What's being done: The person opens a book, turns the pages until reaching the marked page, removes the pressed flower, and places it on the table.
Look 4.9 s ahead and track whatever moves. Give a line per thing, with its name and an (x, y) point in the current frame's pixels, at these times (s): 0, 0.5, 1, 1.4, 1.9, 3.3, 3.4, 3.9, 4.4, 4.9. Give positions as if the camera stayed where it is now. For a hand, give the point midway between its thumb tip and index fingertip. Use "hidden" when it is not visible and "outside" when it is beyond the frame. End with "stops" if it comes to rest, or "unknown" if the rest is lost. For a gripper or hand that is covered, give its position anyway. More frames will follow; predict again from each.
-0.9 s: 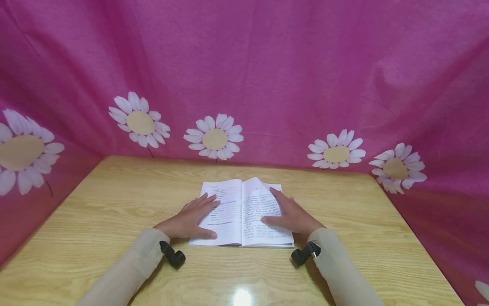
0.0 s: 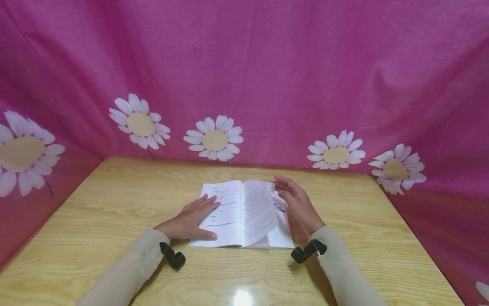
right hand: (278, 181) (272, 186) (248, 208) (239, 217) (238, 217) (234, 221) unknown

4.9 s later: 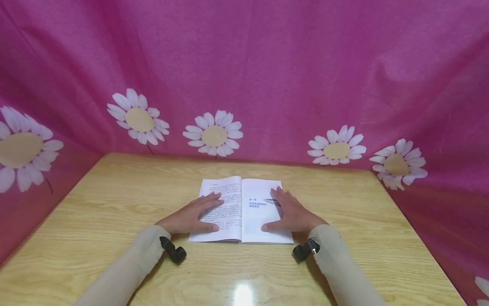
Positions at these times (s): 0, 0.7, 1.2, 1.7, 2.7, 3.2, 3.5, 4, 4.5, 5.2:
right hand: (268, 205) (267, 205) (263, 198) (264, 188) (267, 183) (246, 207) (240, 212) (234, 222) (233, 223) (241, 211)

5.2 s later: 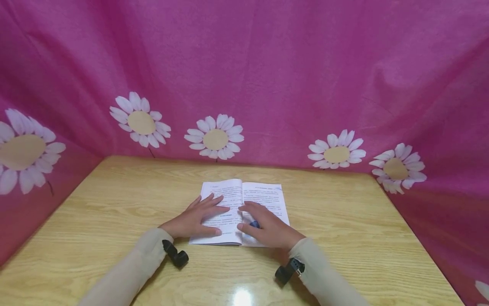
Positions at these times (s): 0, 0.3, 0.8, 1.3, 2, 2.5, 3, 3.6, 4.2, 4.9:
right hand: (242, 214) (258, 206) (269, 208) (268, 207) (269, 194) (271, 189) (275, 181) (266, 188) (244, 214) (239, 220)

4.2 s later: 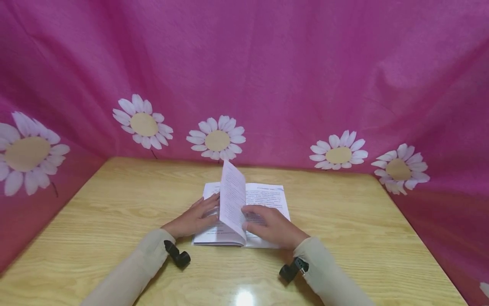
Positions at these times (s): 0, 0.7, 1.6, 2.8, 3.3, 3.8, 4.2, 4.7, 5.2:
left hand: (226, 203) (211, 180) (229, 213) unknown
right hand: (246, 215) (241, 221) (240, 222) (271, 203) (271, 207) (271, 207) (269, 202) (269, 194) (274, 190)

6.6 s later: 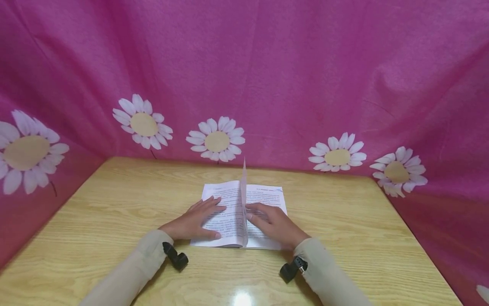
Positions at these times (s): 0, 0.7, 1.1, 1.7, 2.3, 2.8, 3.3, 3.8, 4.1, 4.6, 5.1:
left hand: (228, 218) (227, 216) (224, 209) (211, 190) (225, 206) (224, 216) stops
right hand: (248, 209) (245, 213) (244, 215) (242, 219) (241, 220) (240, 220) (247, 211) (264, 202) (268, 203) (271, 203) (272, 205)

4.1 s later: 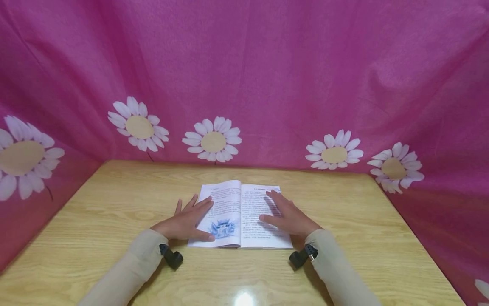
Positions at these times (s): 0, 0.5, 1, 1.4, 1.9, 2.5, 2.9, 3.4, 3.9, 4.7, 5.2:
right hand: (265, 202) (269, 202) (270, 204) (270, 205) (270, 204) (269, 193) (268, 187) (268, 190) (249, 209) (237, 219) (236, 221)

